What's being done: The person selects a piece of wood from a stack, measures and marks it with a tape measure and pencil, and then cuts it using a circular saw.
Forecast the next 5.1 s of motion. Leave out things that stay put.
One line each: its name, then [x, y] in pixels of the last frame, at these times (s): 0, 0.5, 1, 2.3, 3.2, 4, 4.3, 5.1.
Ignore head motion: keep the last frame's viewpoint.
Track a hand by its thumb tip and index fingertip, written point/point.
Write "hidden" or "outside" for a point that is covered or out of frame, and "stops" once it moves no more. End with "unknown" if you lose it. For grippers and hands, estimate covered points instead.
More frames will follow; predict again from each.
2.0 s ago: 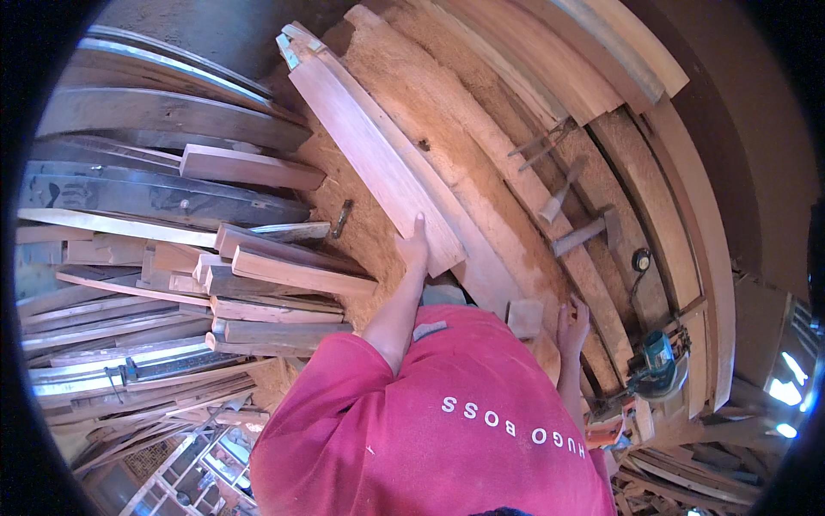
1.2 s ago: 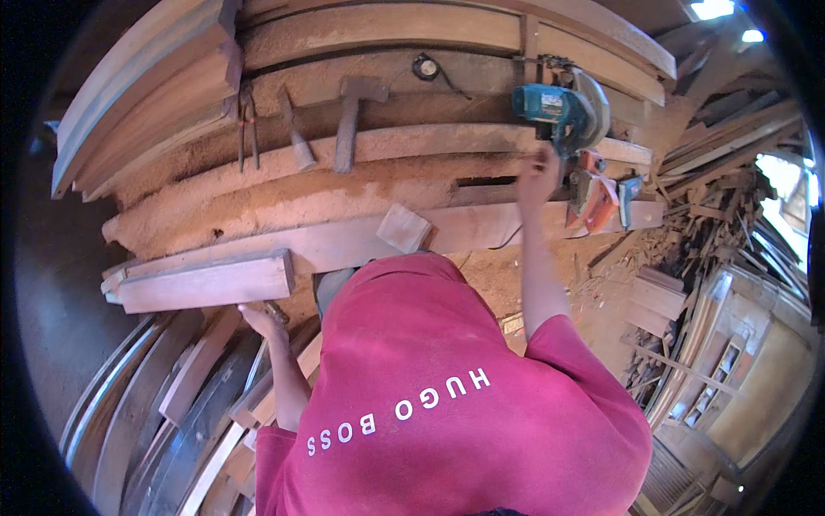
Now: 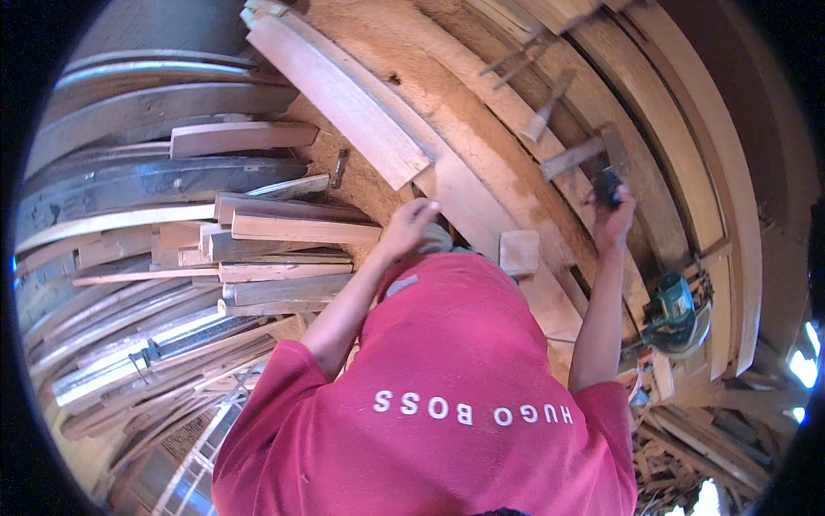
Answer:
black tape measure with yellow blade: [607, 188] [435, 196] [407, 73] [349, 19] [375, 199] [370, 115] [419, 110] [430, 155]
left hand: [434, 206]/[437, 207] [415, 201]/[417, 193] [335, 129]/[334, 127] [306, 80]/[304, 86] [373, 189]/[390, 193] [387, 125]/[385, 117] [420, 125]/[420, 113] [426, 155]/[437, 147]
right hand: [615, 187]/[603, 173] [428, 203]/[437, 183] [405, 83]/[407, 67] [362, 30]/[359, 17] [374, 194]/[381, 185] [408, 151]/[401, 153] [461, 210]/[460, 205] unknown

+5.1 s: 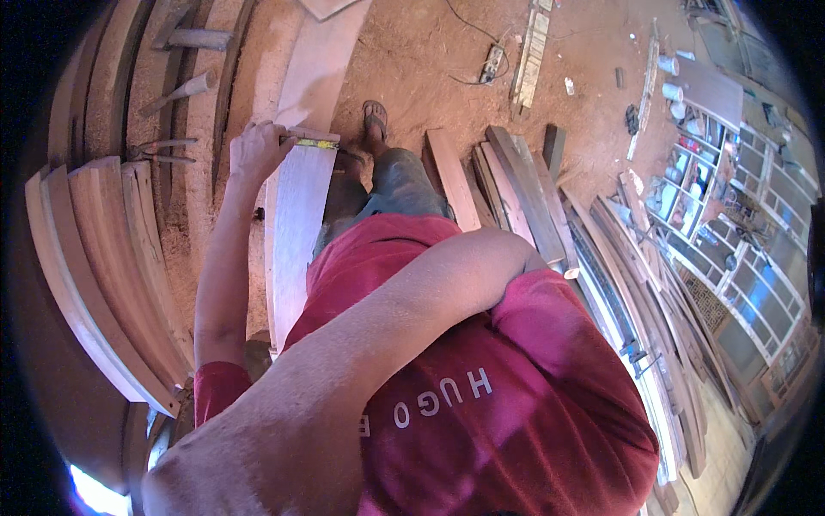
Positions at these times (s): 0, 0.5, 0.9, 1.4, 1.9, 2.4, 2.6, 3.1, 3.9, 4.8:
pale pinkish wooden plank: [299, 232] [299, 232] [299, 232] [299, 232] [299, 232] [299, 232] [299, 232] [299, 232] [277, 263] [192, 269]
black tape measure with yellow blade: [280, 139] [279, 134] [283, 130] [278, 162] [288, 178] [259, 3] outside stops
dark pencil: hidden hidden [163, 464] [381, 111] [301, 28] outside outside outside [258, 114] [158, 153]
left hand: [292, 141]/[281, 137] [286, 134]/[280, 131] [289, 132]/[284, 129] [306, 153]/[291, 144] [271, 177]/[294, 150] [313, 191]/[318, 172] [351, 230]/[358, 214] [347, 258]/[306, 279] [292, 296]/[241, 283] [243, 289]/[220, 307]

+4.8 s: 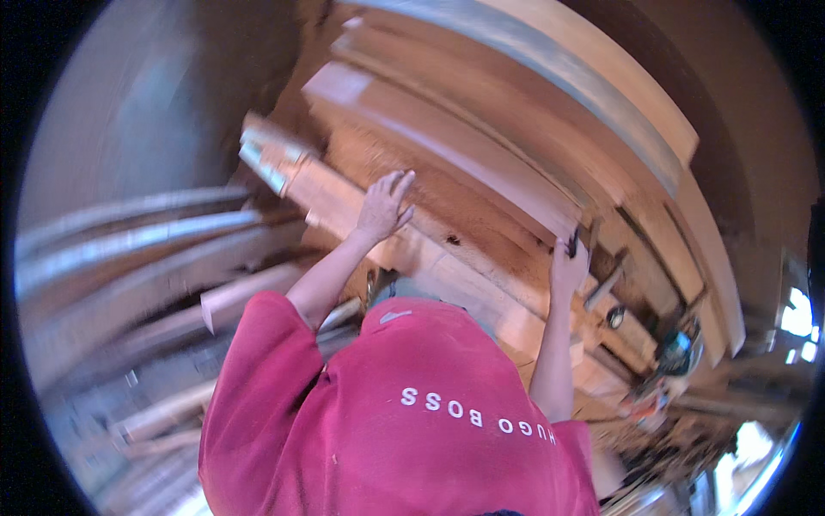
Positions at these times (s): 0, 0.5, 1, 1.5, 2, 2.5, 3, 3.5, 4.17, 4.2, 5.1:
pale pinkish wooden plank: [451, 144] [466, 126] stops
pinkish wooden plank with grey edge: [247, 294] [247, 294] [247, 294] [247, 294] [257, 297] [255, 291] [298, 315] [293, 322] [333, 347] [371, 322] [467, 333]
dark pencil: [574, 241] [489, 283] [465, 333] [436, 336] [491, 328] [456, 339] [422, 342] hidden hidden hidden [564, 400]
left hand: [411, 207]/[412, 173] [396, 344]/[384, 335] [451, 399]/[445, 396] [370, 389]/[354, 386] [218, 302]/[203, 294] [242, 303]/[220, 285] [307, 339]/[287, 317] [320, 349]/[293, 356] [359, 322]/[383, 299] [361, 321]/[384, 296] [431, 313]/[453, 296]
right hand: [561, 238]/[569, 237] [479, 294]/[479, 282] [466, 343]/[463, 332] [438, 345]/[444, 334] [485, 336]/[490, 329] [453, 346]/[455, 335] [409, 350]/[414, 336] [310, 339]/[290, 328] [366, 361]/[369, 323] [391, 369]/[399, 332] [556, 392]/[558, 379]

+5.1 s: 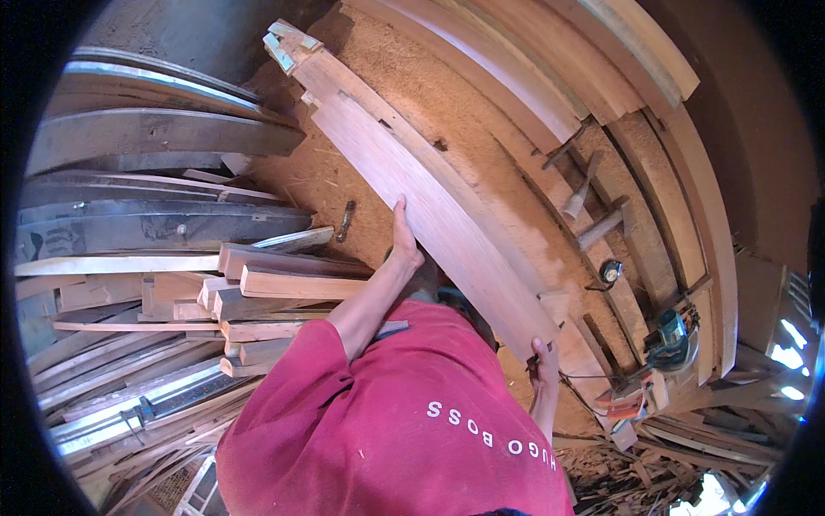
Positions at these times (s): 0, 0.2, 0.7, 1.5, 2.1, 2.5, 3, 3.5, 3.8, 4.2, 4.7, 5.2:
pinkish wooden plank with grey edge: [436, 219] [410, 190] [377, 156] [426, 187] stops
black tape measure with yellow blade: [611, 271] [611, 271] [611, 271] [610, 272] [580, 220] [533, 192] [492, 204] [504, 205] [507, 208] [507, 208] [513, 210] [526, 192]
dark pencil: [541, 355] [534, 302] [499, 243] [615, 271] [591, 225] [545, 239] [449, 267] [457, 259] [467, 273] [487, 294] [480, 269] [480, 268]
left hand: [400, 194]/[429, 195] [371, 166]/[399, 167] [344, 131]/[352, 141] [390, 156]/[361, 137] [571, 232]/[587, 205] [528, 202]/[538, 196] [494, 215]/[495, 206] [503, 212]/[507, 203] [505, 213]/[509, 204] [504, 214]/[509, 205] [511, 212]/[512, 203] [530, 199]/[535, 189]
right hand: [533, 338]/[537, 329] [507, 304]/[512, 300] [475, 244]/[478, 251] [600, 271]/[617, 276] [567, 222]/[592, 220] [546, 225]/[539, 223] [452, 259]/[436, 263] [459, 252]/[445, 258] [473, 266]/[459, 268] [504, 290]/[496, 267] [488, 236]/[493, 240] [485, 234]/[492, 239]

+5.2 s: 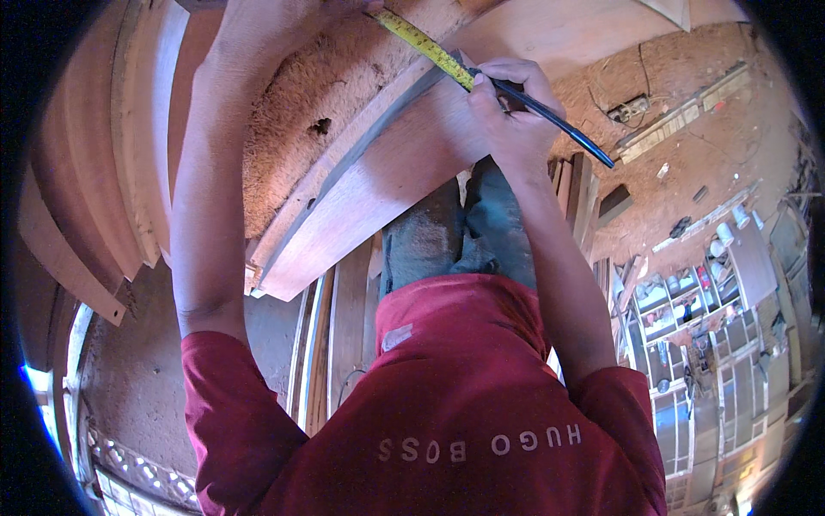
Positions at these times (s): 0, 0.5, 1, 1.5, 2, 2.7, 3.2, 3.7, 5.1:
black tape measure with yellow blade: [365, 5] [374, 15] [374, 13] [377, 12] [370, 10] [359, 1] [430, 95] [399, 37] [410, 31]
dark pencil: [545, 114] [546, 116] [545, 114] [546, 114] [543, 113] [542, 112] [542, 194] [590, 253] [548, 179]
left hand: outside outside outside outside outside outside [446, 100]/[431, 76] [419, 52]/[405, 29] [431, 49]/[412, 26]
right hand: [474, 81]/[487, 69] [474, 83]/[486, 71] [470, 79]/[486, 70] [470, 78]/[486, 70] [475, 74]/[485, 65] [469, 77]/[482, 70] [520, 162]/[525, 146] [576, 223]/[580, 222] [518, 145]/[511, 134]

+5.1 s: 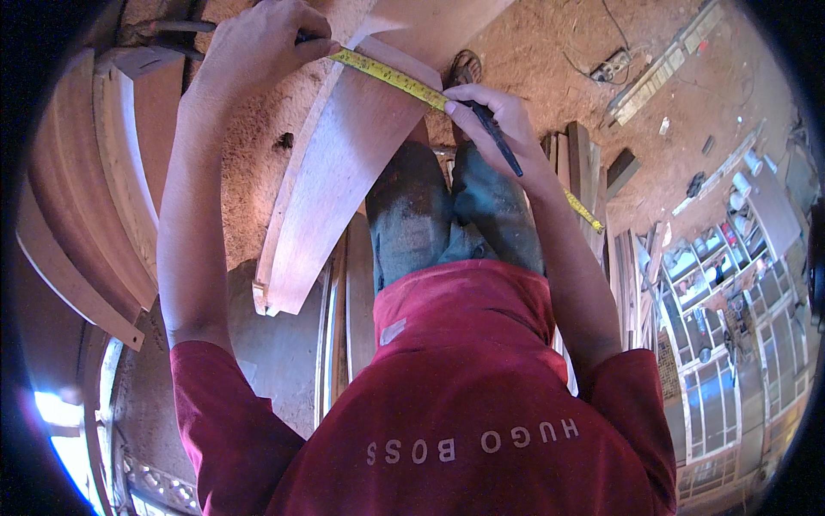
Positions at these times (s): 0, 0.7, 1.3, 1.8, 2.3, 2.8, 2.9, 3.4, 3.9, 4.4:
black tape measure with yellow blade: [309, 37] [309, 36] [307, 36] [305, 36] [306, 35] [310, 33] [309, 33] [316, 30] [333, 30] [339, 31]

